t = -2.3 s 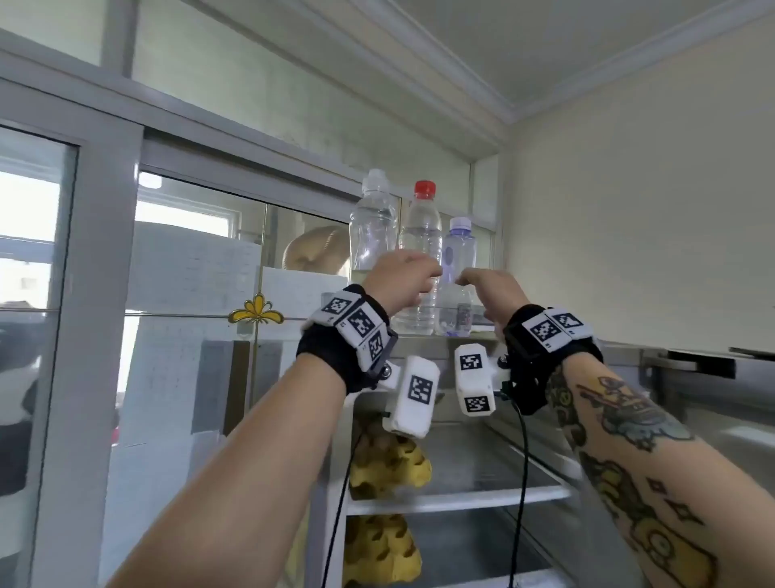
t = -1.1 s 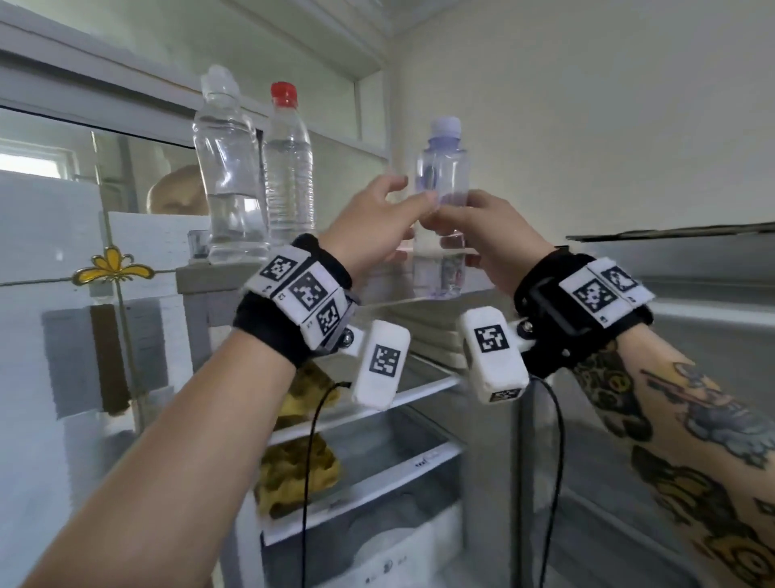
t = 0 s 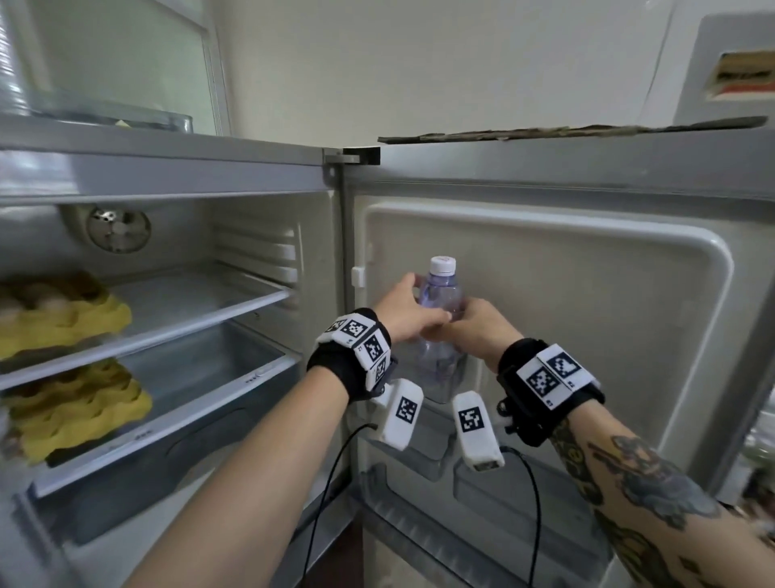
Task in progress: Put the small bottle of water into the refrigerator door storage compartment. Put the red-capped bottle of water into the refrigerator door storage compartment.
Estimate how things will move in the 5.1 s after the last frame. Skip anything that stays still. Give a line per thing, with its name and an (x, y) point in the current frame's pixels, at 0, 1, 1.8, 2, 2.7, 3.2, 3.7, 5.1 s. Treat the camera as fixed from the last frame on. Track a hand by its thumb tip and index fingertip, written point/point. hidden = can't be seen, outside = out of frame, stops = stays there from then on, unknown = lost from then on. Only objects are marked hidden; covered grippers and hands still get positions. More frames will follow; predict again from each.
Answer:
small bluish water bottle with white cap: (441, 325) (436, 326) hidden hidden hidden (408, 316) stops
red-capped water bottle: outside outside outside outside outside (198, 40) (362, 228) (394, 288)
left hand: (456, 318)/(432, 291) (448, 276)/(415, 263) outside outside outside (219, 49)/(189, 35) (378, 242)/(357, 225) (381, 295)/(391, 276)
right hand: (425, 337)/(424, 325) (423, 296)/(470, 246) outside outside outside (157, 102)/(203, 66) (343, 281)/(349, 247) (382, 303)/(424, 238)

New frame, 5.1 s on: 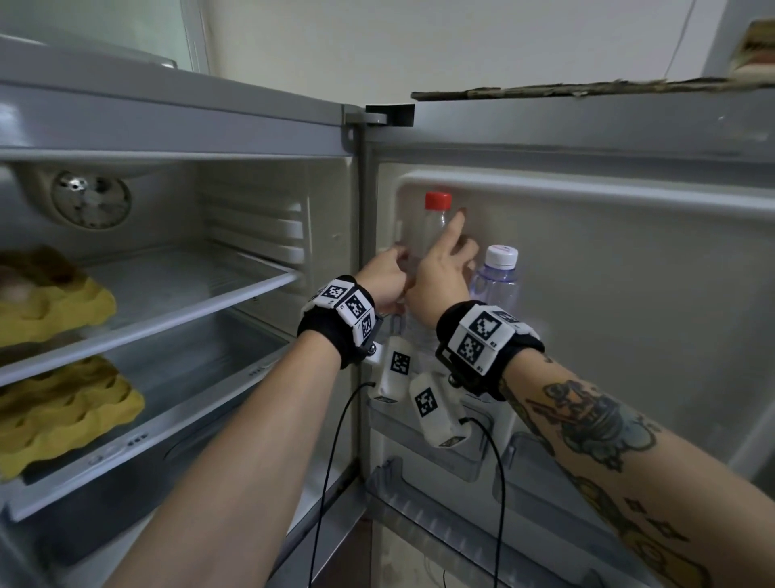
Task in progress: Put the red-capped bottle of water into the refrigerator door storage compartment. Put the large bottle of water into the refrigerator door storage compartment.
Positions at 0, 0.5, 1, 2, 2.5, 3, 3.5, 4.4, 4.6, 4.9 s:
red-capped water bottle: (434, 273) (445, 283) (468, 282) stops
large clear water bottle with flip cap: outside outside outside outside outside (373, 116) (383, 219) (391, 240) (392, 244) (396, 254)
left hand: (414, 280)/(423, 258) (429, 271)/(437, 275) (324, 176)/(330, 184) outside outside (412, 84)/(345, 85) (409, 209)/(369, 191) (398, 236)/(382, 220) (403, 239)/(384, 227) (399, 253)/(387, 236)
right hand: (418, 289)/(468, 215) (422, 272)/(460, 184) (299, 196)/(336, 110) outside outside (354, 183)/(372, 130) (385, 243)/(403, 185) (393, 254)/(403, 208) (391, 260)/(405, 215) (394, 264)/(408, 228)

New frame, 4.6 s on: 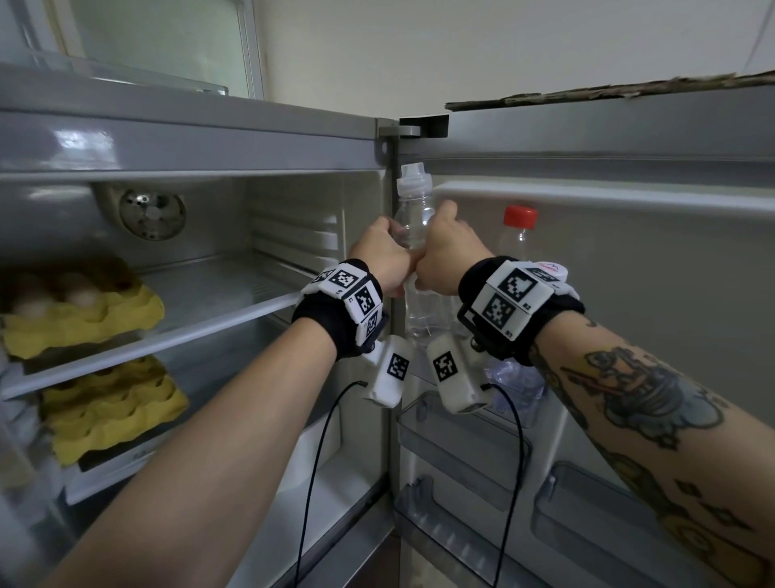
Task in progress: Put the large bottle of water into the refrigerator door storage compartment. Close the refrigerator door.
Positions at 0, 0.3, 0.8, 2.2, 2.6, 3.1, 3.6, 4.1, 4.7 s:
large clear water bottle with flip cap: (421, 257) (426, 267) (419, 286) (432, 288) (438, 287) (438, 287) (438, 287) (438, 287) hidden
refrigerator door: (593, 352) (593, 352) (593, 352) (593, 352) (593, 352) (593, 352) (594, 370) (589, 409) (454, 442)
left hand: (433, 252)/(414, 240) (428, 266)/(417, 248) (421, 288)/(416, 261) (460, 336)/(412, 305) (578, 420)/(541, 384) outside/(772, 421) outside outside unknown
right hand: (420, 273)/(437, 227) (424, 277)/(439, 240) (427, 280)/(444, 248) (509, 366)/(530, 304) (615, 449)/(684, 389) outside outside outside outside

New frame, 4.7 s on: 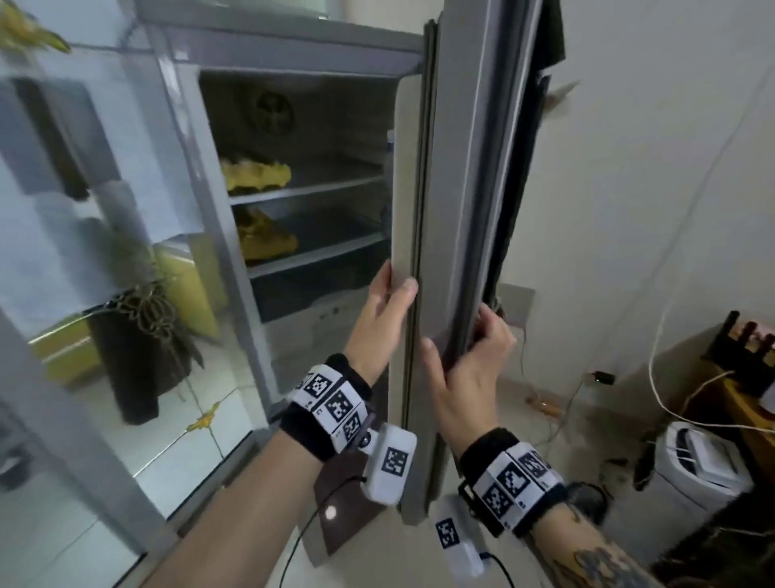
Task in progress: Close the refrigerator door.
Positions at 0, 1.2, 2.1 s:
refrigerator door: (458, 242) (359, 219) (365, 203)
left hand: (421, 277)/(395, 255) (245, 257)/(203, 235) (225, 297)/(225, 281)
right hand: (425, 342)/(477, 306) (208, 299)/(239, 259) (222, 324)/(231, 278)

